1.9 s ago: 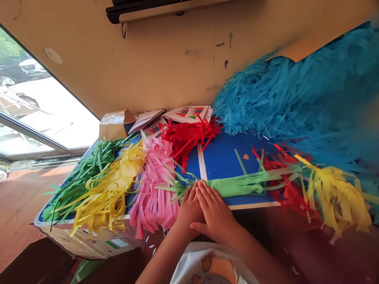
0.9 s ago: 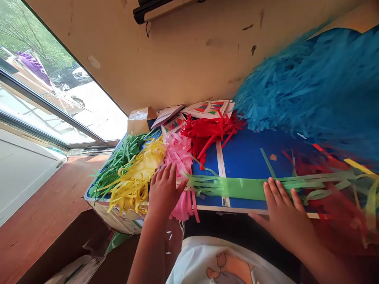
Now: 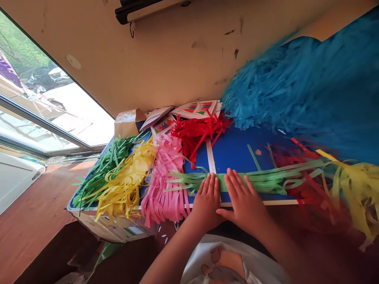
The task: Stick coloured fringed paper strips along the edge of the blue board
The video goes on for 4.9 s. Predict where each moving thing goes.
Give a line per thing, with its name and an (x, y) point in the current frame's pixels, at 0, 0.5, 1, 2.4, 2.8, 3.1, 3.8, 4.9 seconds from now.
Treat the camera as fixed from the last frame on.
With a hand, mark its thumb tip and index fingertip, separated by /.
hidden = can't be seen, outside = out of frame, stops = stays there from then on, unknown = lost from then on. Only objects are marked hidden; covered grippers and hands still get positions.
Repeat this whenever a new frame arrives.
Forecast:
light green fringed paper strip: (228, 183) (239, 190) (234, 202) (236, 198) (235, 201) (237, 200) (233, 197) (232, 194)
left hand: (229, 210)/(218, 179) (233, 217)/(229, 192) (222, 210)/(223, 207) (217, 199)/(218, 201) (218, 201)/(217, 205) (225, 214)/(225, 214) (219, 205)/(217, 206) (214, 194)/(214, 196)
right hand: (219, 205)/(227, 176) (243, 207)/(250, 183) (248, 213)/(242, 209) (252, 191)/(252, 199) (248, 193)/(249, 197) (250, 201)/(249, 207) (246, 194)/(249, 199) (242, 184)/(248, 192)

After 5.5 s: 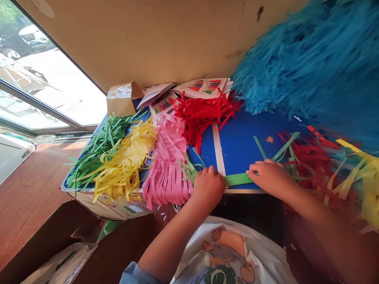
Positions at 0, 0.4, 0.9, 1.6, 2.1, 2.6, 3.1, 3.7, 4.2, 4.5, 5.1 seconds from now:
light green fringed paper strip: (237, 179) (237, 179) (235, 178) (235, 178) (234, 177) (236, 177) (238, 176) (244, 176) (241, 186) stops
left hand: (219, 178)/(217, 180) (219, 178)/(216, 181) (269, 225)/(252, 180) (231, 207)/(220, 173) (226, 200)/(219, 173) (224, 199)/(219, 173) (227, 199)/(218, 173) (253, 208)/(247, 179) (235, 194)/(237, 186) (231, 196)/(232, 193) (224, 191)/(223, 191)
right hand: (249, 169)/(253, 179) (248, 169)/(253, 179) (255, 168)/(254, 159) (250, 172)/(246, 159) (235, 197)/(242, 167) (233, 196)/(256, 164) (247, 196)/(257, 166) (250, 194)/(262, 167) (248, 192)/(242, 186) (254, 193)/(246, 189) (258, 188)/(257, 193)

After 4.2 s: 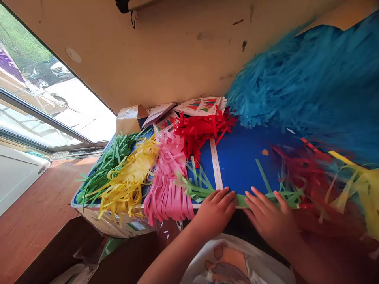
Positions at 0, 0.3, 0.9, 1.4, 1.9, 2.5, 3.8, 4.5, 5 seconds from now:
light green fringed paper strip: (240, 200) (239, 203) (238, 202) (237, 202) (236, 201) (235, 199) (231, 193) (232, 193) (235, 192)
left hand: (234, 209)/(236, 200) (229, 210)/(232, 207) (223, 205)/(223, 206) (215, 203)/(215, 205) (210, 198)/(210, 201) (210, 196)/(210, 198) unknown
right hand: (247, 206)/(241, 200) (253, 208)/(245, 204) (256, 202)/(256, 208) (261, 198)/(264, 204) (262, 197)/(264, 204) (262, 196)/(261, 199) (240, 197)/(235, 195) (240, 196)/(236, 199) (257, 190)/(257, 194)

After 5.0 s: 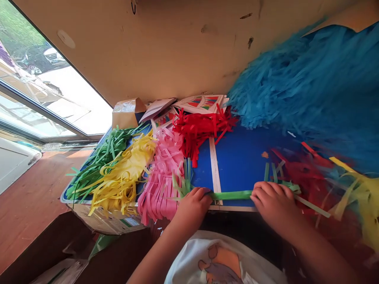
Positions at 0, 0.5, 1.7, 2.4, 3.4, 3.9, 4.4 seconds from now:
light green fringed paper strip: (233, 195) (233, 195) (233, 197) (230, 197) (235, 197) (222, 196) (229, 195)
left hand: (209, 201)/(210, 202) (223, 198)/(222, 199) (218, 201)/(219, 202) (210, 196)/(209, 198) (245, 233)/(229, 196) (223, 222)/(216, 191) (219, 220)/(215, 190)
right hand: (255, 194)/(255, 197) (240, 194)/(241, 200) (245, 192)/(247, 199) (247, 189)/(250, 198) unknown

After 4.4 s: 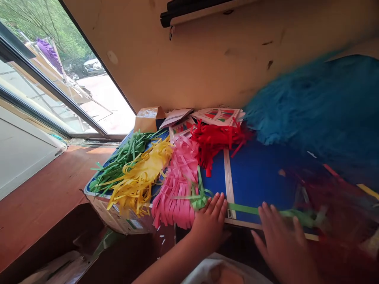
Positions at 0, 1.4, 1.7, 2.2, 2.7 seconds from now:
light green fringed paper strip: (243, 208) (245, 221) stops
left hand: (231, 233)/(228, 201) (234, 226)/(235, 225) (232, 224)/(231, 222) (236, 222)/(234, 221) (227, 217)/(225, 217)
right hand: (256, 228)/(257, 206) (259, 235)/(246, 226) (256, 227)/(248, 224) (254, 220)/(251, 224) (266, 220)/(263, 225)

